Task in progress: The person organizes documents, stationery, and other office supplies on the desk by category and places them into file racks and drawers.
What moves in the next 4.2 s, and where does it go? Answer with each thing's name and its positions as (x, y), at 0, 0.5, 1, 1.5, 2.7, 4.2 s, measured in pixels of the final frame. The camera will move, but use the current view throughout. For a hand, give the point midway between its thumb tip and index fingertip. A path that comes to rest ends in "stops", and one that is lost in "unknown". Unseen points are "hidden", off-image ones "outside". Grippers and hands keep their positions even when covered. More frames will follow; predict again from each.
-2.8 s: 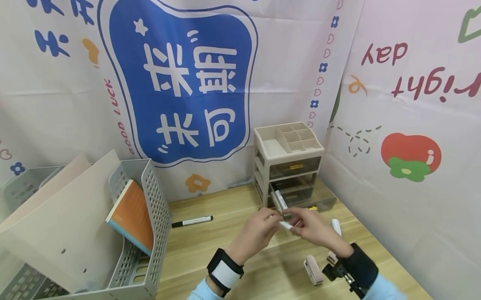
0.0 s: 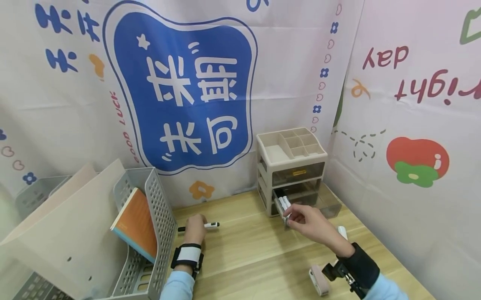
white marker with black cap: (199, 227) (245, 228) (268, 230) (298, 207) (293, 204) hidden
translucent middle drawer with yellow handle: (310, 204) (310, 204) (310, 204) (310, 204) (308, 209) (295, 189)
left hand: (198, 226) (240, 228) (265, 230) (275, 229) (265, 166) (265, 166)
right hand: (278, 220) (253, 224) (262, 227) (289, 206) (317, 215) (292, 214)

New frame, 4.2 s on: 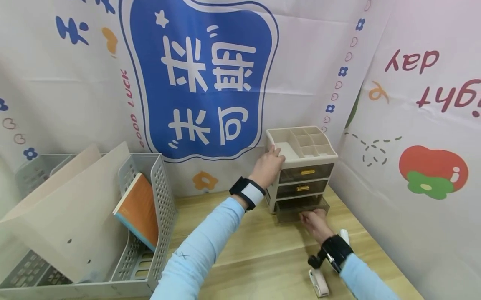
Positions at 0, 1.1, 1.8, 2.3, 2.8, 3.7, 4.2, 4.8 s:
translucent bottom drawer with yellow handle: (302, 210) (308, 219) stops
small white stapler: (344, 237) (344, 240) (343, 214) (298, 210) (286, 219) stops
small pink stapler: (349, 267) (349, 267) (349, 267) (349, 267) (347, 264) (344, 261) (343, 262) (312, 212)
left hand: (275, 163) (278, 226) (281, 230) stops
right hand: (296, 213) (333, 234) (335, 211) (290, 208) (278, 220) (335, 249) (336, 253) (304, 207)

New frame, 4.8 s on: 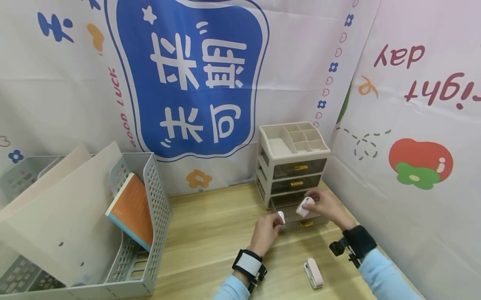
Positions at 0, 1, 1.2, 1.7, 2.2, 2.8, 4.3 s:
small pink stapler: (305, 207) (287, 217) stops
small pink stapler: (313, 272) (313, 272) (313, 272) (313, 272) (313, 273) (315, 228) (297, 214)
right hand: (298, 202) (277, 212) (278, 209) (299, 226) (303, 269) (305, 225) unknown

